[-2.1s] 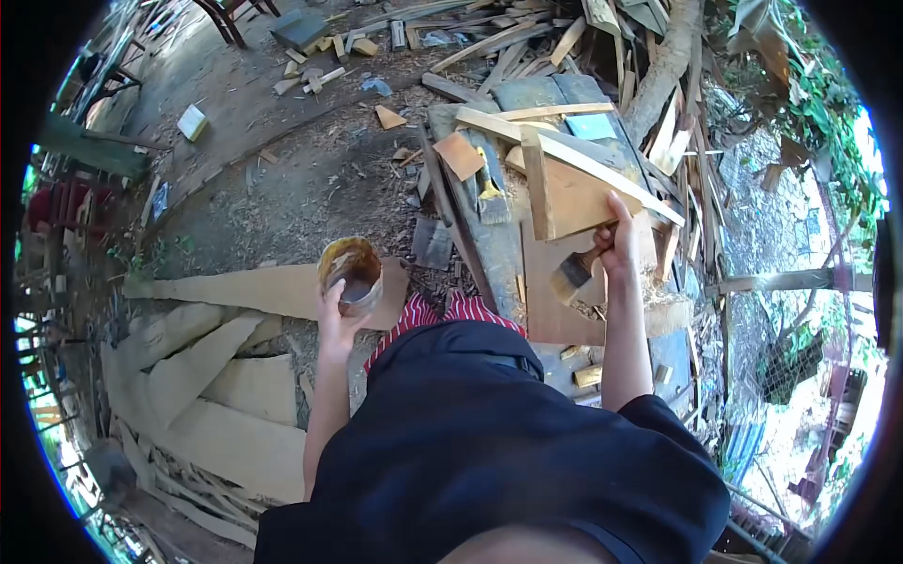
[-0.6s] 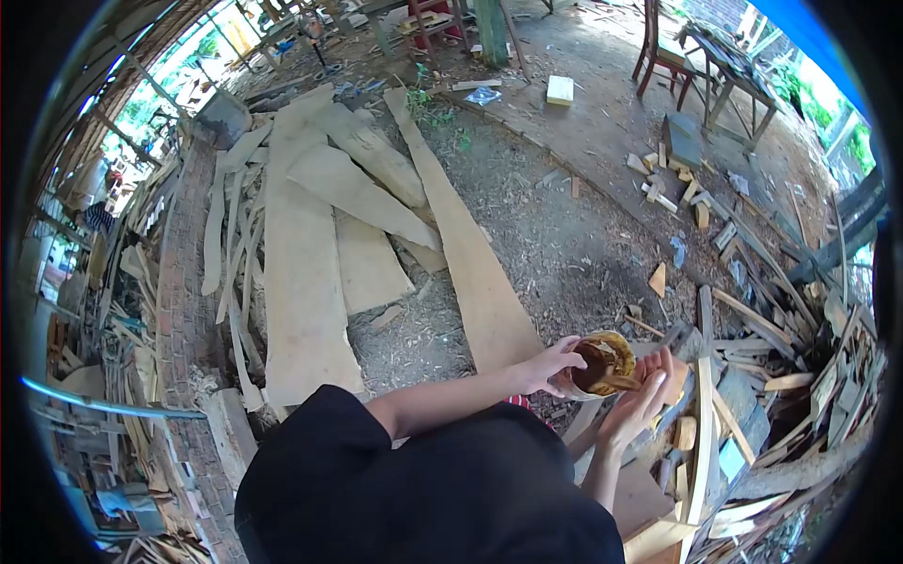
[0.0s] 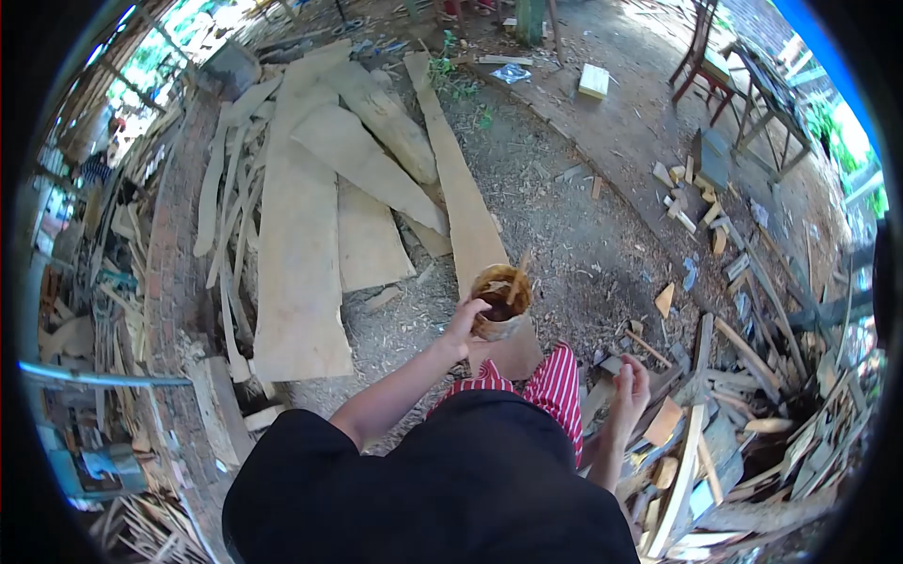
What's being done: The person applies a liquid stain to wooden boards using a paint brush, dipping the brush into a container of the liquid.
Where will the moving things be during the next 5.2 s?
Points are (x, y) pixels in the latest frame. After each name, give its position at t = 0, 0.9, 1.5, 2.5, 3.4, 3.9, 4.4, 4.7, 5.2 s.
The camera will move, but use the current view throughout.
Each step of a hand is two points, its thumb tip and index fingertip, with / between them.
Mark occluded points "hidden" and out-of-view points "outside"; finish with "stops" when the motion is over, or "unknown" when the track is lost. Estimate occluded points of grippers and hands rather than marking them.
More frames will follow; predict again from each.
round stain container: (501, 300) (523, 207) (467, 203) (446, 176) (445, 208) (424, 95) (417, 88) (457, 118) (613, 167)
wooden-handled paint brush: (518, 279) (513, 181) (444, 186) (433, 163) (422, 199) (411, 90) (404, 84) (440, 116) (618, 180)
left hand: (490, 307)/(496, 292) (518, 212)/(513, 223) (459, 204)/(467, 207) (439, 172)/(439, 183) (444, 207)/(443, 224) (420, 91)/(423, 108) (419, 85)/(423, 103) (466, 112)/(463, 139) (618, 153)/(625, 174)
right hand: (626, 366)/(624, 357) (649, 186)/(642, 182) (576, 148)/(569, 151) (537, 119)/(533, 122) (502, 110)/(498, 113) (493, 80)/(491, 85) (508, 79)/(507, 84) (467, 100)/(469, 104) (448, 144)/(449, 145)

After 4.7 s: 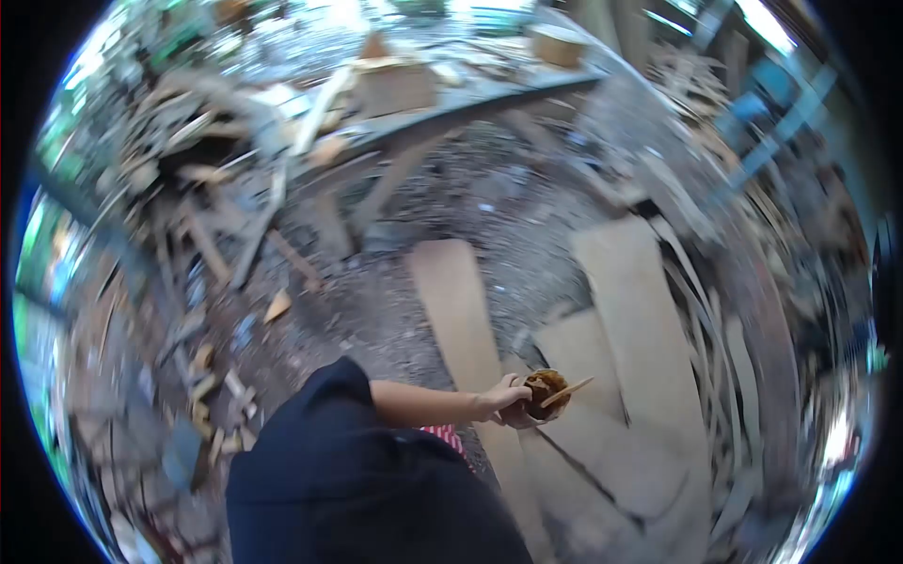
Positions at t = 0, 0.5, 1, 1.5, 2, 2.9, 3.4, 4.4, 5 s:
round stain container: (540, 398) (344, 336) (363, 375) (370, 403) (377, 395) (386, 391) (445, 382) (473, 385) (378, 313)
wooden-handled paint brush: (562, 393) (346, 311) (365, 351) (372, 360) (380, 368) (396, 362) (464, 359) (511, 389) (389, 321)
left hand: (533, 397)/(527, 380) (335, 346)/(325, 345) (356, 380)/(354, 371) (364, 407)/(380, 401) (360, 394)/(379, 391) (372, 389)/(389, 388) (436, 380)/(440, 381) (459, 387)/(455, 353) (365, 319)/(350, 300)
right hand: (501, 523)/(497, 521) (529, 432)/(527, 433) (505, 468)/(503, 468) (513, 487)/(508, 492) (501, 502)/(500, 506) (515, 490)/(510, 489) (486, 519)/(482, 521) (519, 394)/(539, 378) (408, 317)/(407, 313)

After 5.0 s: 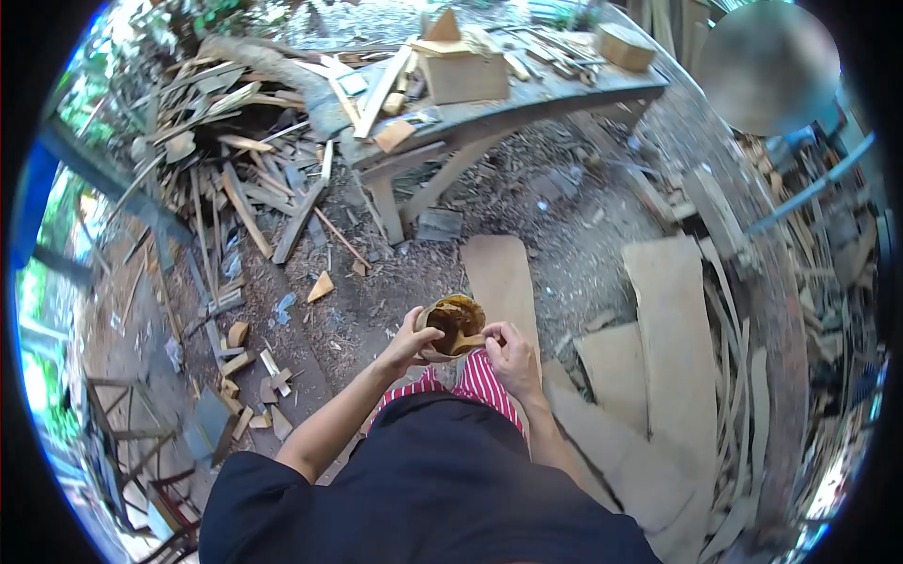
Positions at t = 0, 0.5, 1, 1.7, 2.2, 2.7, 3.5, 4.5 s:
round stain container: (451, 326) (415, 239) (327, 217) (208, 244) (198, 303) (201, 439) (225, 563) outside
wooden-handled paint brush: (470, 341) (427, 231) (337, 196) (218, 232) (200, 289) (196, 426) (220, 555) outside
left hand: (440, 334)/(420, 307) (406, 244)/(383, 239) (321, 219)/(315, 225) (202, 248)/(204, 269) (193, 303)/(203, 323) (199, 445)/(211, 448) outside/(231, 560) outside
right hand: (490, 339)/(488, 334) (435, 228)/(432, 224) (342, 187)/(341, 188) (248, 204)/(244, 208) (216, 223)/(215, 228) (192, 364)/(194, 368) (189, 474)/(195, 474) (186, 543)/(190, 541)

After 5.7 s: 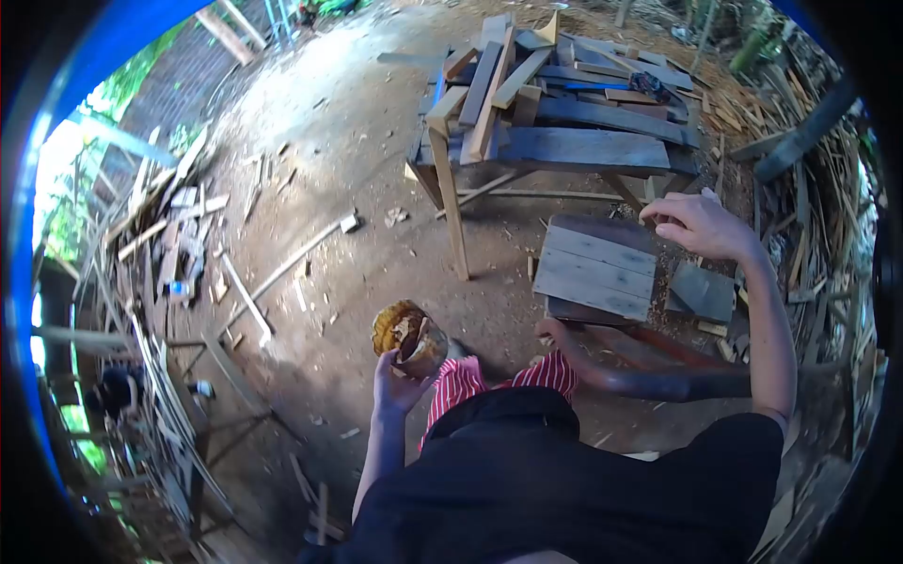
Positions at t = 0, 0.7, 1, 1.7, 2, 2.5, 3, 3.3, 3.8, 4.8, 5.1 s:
round stain container: (409, 338) (321, 289) (327, 242) (331, 179) (327, 156) (316, 187) (325, 191) (326, 185) (332, 186) (330, 197) (325, 195)
wooden-handled paint brush: (418, 336) (327, 284) (331, 238) (335, 178) (332, 155) (319, 185) (330, 189) stops
pale yellow wooden board with dark spots: (522, 76) (522, 76) (524, 80) (513, 76) (494, 95) (501, 97) (499, 93) (499, 103) (488, 100) (490, 94) (504, 104)
left hand: (390, 349)/(403, 341) (305, 292)/(329, 298) (311, 241)/(331, 253) (315, 176)/(331, 191) (311, 155)/(326, 168) (298, 185)/(316, 198) (309, 188)/(324, 203) (311, 183)/(329, 199) (317, 186)/(334, 199) (319, 197)/(330, 214) (312, 194)/(325, 212)
right hand: (663, 230)/(652, 217) (494, 183)/(499, 183) (501, 110)/(513, 104) (479, 106)/(501, 96) (472, 139)/(490, 123) (465, 106)/(500, 88) (468, 107)/(498, 80) (469, 104)/(501, 84) (472, 104)/(478, 71) (470, 92)/(488, 77) (478, 94)/(499, 86)

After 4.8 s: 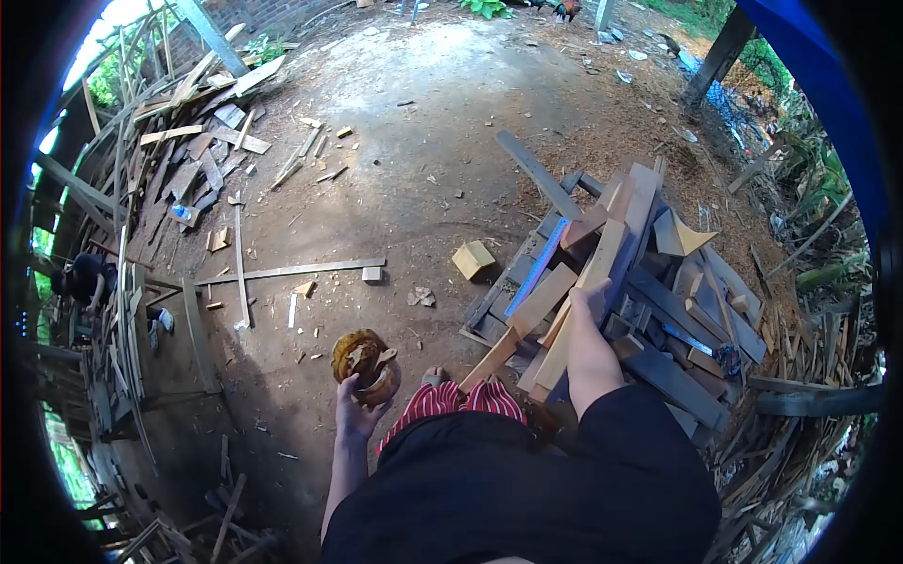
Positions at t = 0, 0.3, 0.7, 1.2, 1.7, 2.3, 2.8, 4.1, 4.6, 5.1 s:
round stain container: (365, 365) (360, 364) (367, 349) (358, 302) (245, 275) (283, 160) (281, 110) (286, 34) (304, 52) (306, 72)
wooden-handled paint brush: (380, 361) (374, 358) (380, 344) (370, 302) (251, 271) (287, 154) (284, 105) (293, 31) (309, 49) (311, 69)
pale yellow wooden board with dark spots: (593, 282) (597, 298) (628, 301) (549, 307) (387, 115) (407, 67) (393, 25) (320, 14) (301, 46) (296, 62)
long reddish wooden board: (604, 275) (607, 284) (621, 284) (565, 284) (491, 136) (446, 93) (419, 38) (318, 25) (296, 54) (288, 66)
thick tan wooden board: (586, 279) (589, 289) (606, 291) (528, 306) (397, 143) (408, 84) (395, 36) (323, 20) (301, 53) (292, 71)
left hand: (354, 376)/(358, 373) (347, 374)/(353, 371) (353, 357)/(362, 357) (339, 303)/(355, 310) (232, 275)/(249, 283) (271, 156)/(284, 168) (273, 106)/(284, 115) (284, 32)/(286, 37) (301, 50)/(299, 58) (304, 70)/(301, 76)
right hand: (578, 293)/(607, 284) (584, 298)/(608, 291) (611, 314)/(625, 294) (527, 339)/(533, 318) (391, 124)/(426, 120) (403, 88)/(415, 90) (392, 37)/(403, 37) (328, 18)/(329, 15) (310, 49)/(307, 47) (305, 67)/(303, 63)

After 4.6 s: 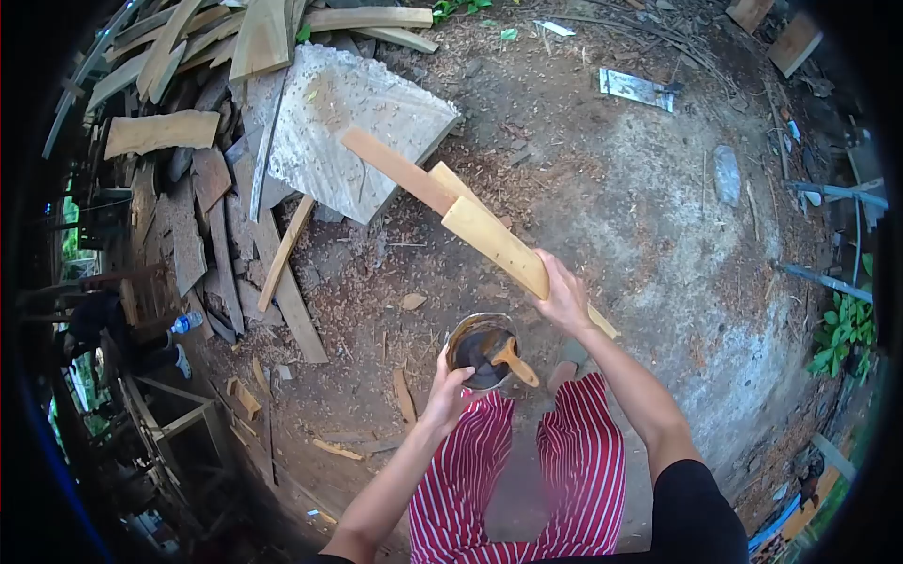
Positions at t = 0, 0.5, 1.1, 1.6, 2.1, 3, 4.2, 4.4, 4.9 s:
round stain container: (483, 351) (481, 273) (475, 271) (475, 273) (476, 269) (457, 263) stops
wooden-handled paint brush: (511, 360) (497, 281) (491, 283) (493, 287) (495, 277) (472, 251) (467, 224) (450, 197) (509, 257)
pale yellow wooden board with dark spots: (511, 257) (471, 204) (478, 193) (486, 174) (474, 170) stops
long reddish wooden board: (477, 226) (442, 181) (464, 177) (468, 203) stops
thick tan wooden board: (497, 243) (448, 206) (459, 203) stops
left hand: (469, 371)/(455, 341) (471, 279)/(462, 252) (465, 280)/(468, 265) (466, 284)/(469, 269) (467, 280)/(467, 269) (456, 277)/(433, 262) stops
right hand: (531, 294)/(537, 252) (492, 239)/(497, 208) (489, 219)/(498, 188) (485, 178)/(493, 152) (507, 201)/(505, 178) (482, 246)/(482, 242) (476, 228)/(474, 219) (447, 208)/(442, 194) (516, 266)/(511, 256)

